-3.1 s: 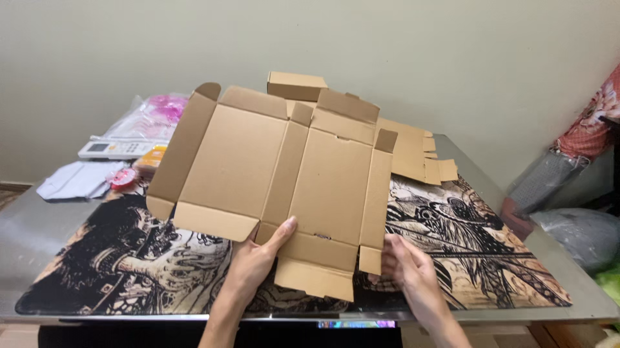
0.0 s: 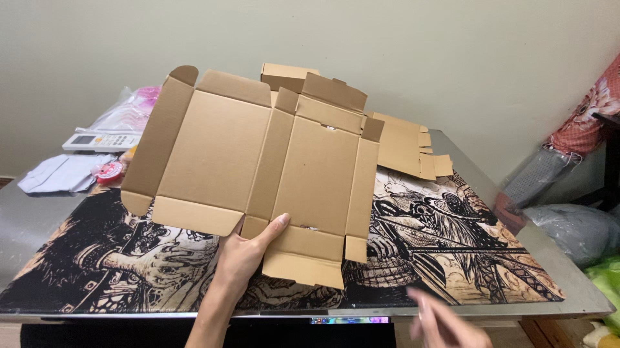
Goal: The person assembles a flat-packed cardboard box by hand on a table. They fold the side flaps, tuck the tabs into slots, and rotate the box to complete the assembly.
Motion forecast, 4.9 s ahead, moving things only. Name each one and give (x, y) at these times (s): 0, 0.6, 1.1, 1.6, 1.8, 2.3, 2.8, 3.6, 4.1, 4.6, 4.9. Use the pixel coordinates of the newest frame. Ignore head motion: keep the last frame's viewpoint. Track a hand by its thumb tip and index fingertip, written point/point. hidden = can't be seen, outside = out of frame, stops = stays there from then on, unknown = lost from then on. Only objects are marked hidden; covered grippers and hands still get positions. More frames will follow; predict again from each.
unfolded brown cardboard box: (269, 166) (275, 169) (279, 173) (288, 174) (286, 175) (296, 180) (300, 185) (308, 191) (308, 173) (315, 170) (325, 156)
left hand: (287, 223)/(280, 214) (288, 225)/(282, 216) (294, 230)/(292, 232) (296, 231)/(291, 220) (294, 231)/(290, 219) (286, 223)/(284, 209) (288, 226)/(286, 211) (275, 216)/(287, 211) (271, 230)/(258, 226) (277, 239)/(278, 205) (313, 271)/(292, 214)
right hand: (423, 304)/(409, 292) (350, 252)/(344, 256) (356, 253)/(354, 259) (352, 256)/(348, 265) (354, 252)/(352, 263) (360, 253)/(359, 254) (370, 242)/(369, 247) (380, 235)/(384, 244) (364, 249)/(366, 245) (382, 234)/(389, 244) (379, 236)/(381, 239)

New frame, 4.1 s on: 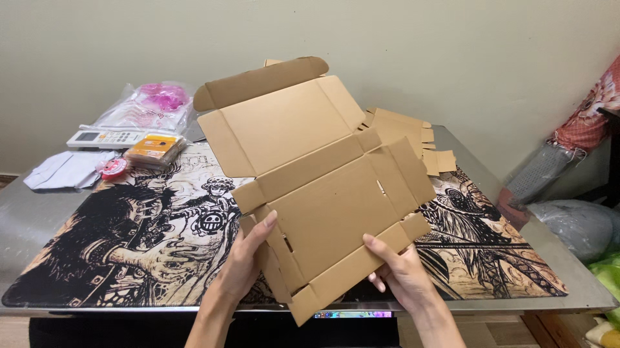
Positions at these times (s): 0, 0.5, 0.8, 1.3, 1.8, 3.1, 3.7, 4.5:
unfolded brown cardboard box: (310, 167) (317, 165) (327, 150) (324, 152) (340, 137) (339, 130) (285, 118) (283, 123)
left hand: (274, 223)/(260, 220) (279, 232)/(281, 199) (316, 264)/(294, 208) (310, 247)/(293, 210) (308, 241)/(299, 211) (329, 269)/(333, 237) (306, 225)/(309, 223) (307, 231)/(312, 230)
right hand: (367, 243)/(368, 239) (384, 228)/(391, 238) (381, 230)/(383, 233) (382, 229)/(386, 228) (382, 229)/(384, 231) (384, 225)/(385, 223) (332, 229)/(331, 216) (327, 223)/(325, 216)

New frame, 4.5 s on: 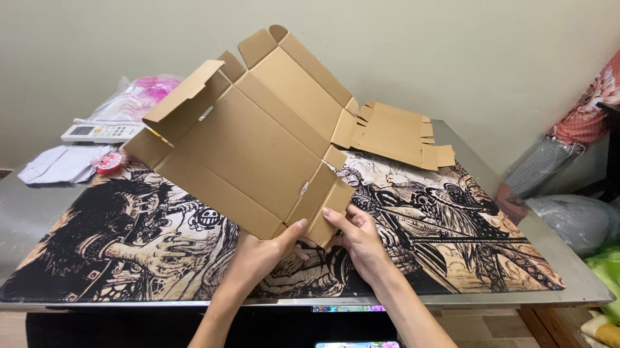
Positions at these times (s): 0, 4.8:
right hand: (325, 217)/(324, 210) outside/(401, 333)

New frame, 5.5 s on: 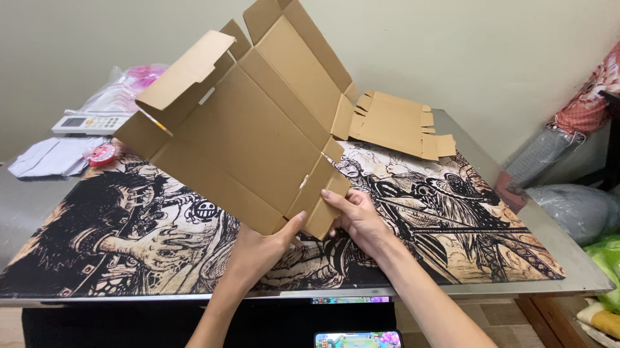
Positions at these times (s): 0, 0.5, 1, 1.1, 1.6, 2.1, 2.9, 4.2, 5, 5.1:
unfolded brown cardboard box: (283, 106) (314, 90) (301, 110) (304, 110) (317, 117) (326, 125) (327, 129) (281, 129) (257, 127) (249, 131)
left hand: (303, 225)/(296, 207) (293, 194)/(290, 175) (282, 174)/(275, 169) (284, 176)/(277, 169) (284, 171)/(277, 171) (287, 173)/(281, 176) (270, 161)/(268, 166) (280, 175)/(293, 168) (283, 169)/(264, 152) (276, 163)/(253, 151)
right hand: (321, 196)/(320, 199) (339, 171)/(334, 174) (330, 178)/(328, 182) (328, 180)/(326, 184) (337, 166)/(329, 173) (342, 167)/(343, 167) (360, 164)/(363, 175) (333, 176)/(334, 178) (339, 173)/(337, 175) (330, 178)/(329, 178)

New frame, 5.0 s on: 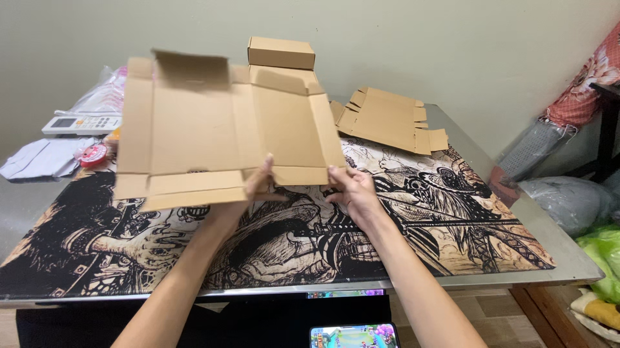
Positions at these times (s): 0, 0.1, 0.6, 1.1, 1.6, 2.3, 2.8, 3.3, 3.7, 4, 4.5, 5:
unfolded brown cardboard box: (247, 126) (240, 129) (248, 121) (269, 130) (294, 111) (289, 115) (289, 118) (288, 109) (276, 120) (278, 116) (276, 126) (261, 130)
left hand: (274, 167)/(256, 151) (267, 161)/(244, 150) (259, 172)/(241, 157) (273, 178)/(251, 161) unknown
right hand: (330, 170)/(329, 172) (322, 175)/(321, 175) (313, 180)/(315, 184) (329, 164)/(331, 169) (346, 161)/(349, 163) (342, 161)/(344, 163) (346, 166)/(352, 166) (324, 176)/(327, 170) (322, 177)/(322, 172) (326, 176)/(327, 170) (331, 167)/(334, 168) (320, 179)/(322, 184)

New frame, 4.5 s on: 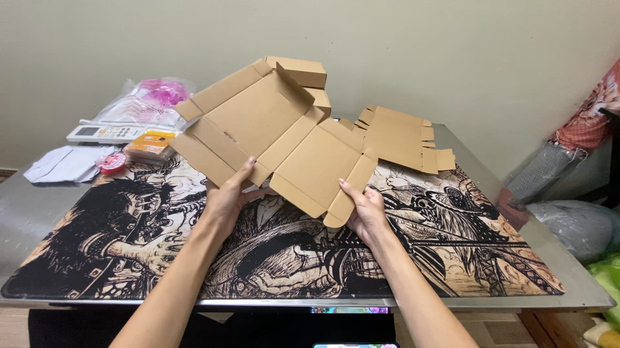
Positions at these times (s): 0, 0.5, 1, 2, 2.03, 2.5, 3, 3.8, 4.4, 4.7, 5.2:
unfolded brown cardboard box: (288, 141) (273, 145) (274, 148) (297, 130) (299, 132) (304, 140) (315, 159) (332, 151) (332, 137) (323, 137) (316, 135)
left hand: (255, 167)/(238, 167) (263, 183)/(254, 176) (269, 188)/(259, 177) (265, 172)/(251, 148) (266, 173)/(252, 147) (266, 176)/(254, 149) (278, 188)/(270, 160) (269, 174)/(261, 179) (274, 173)/(274, 184) (263, 171)/(264, 184) (253, 171)/(256, 183)
right hand: (339, 183)/(341, 183) (328, 194)/(329, 199) (341, 179)/(339, 190) (350, 173)/(356, 179) (347, 172)/(356, 179) (337, 182)/(342, 182) (351, 177)/(356, 182) (359, 176)/(364, 181) (349, 183)/(356, 178) (361, 176)/(361, 176) (367, 171)/(371, 175)

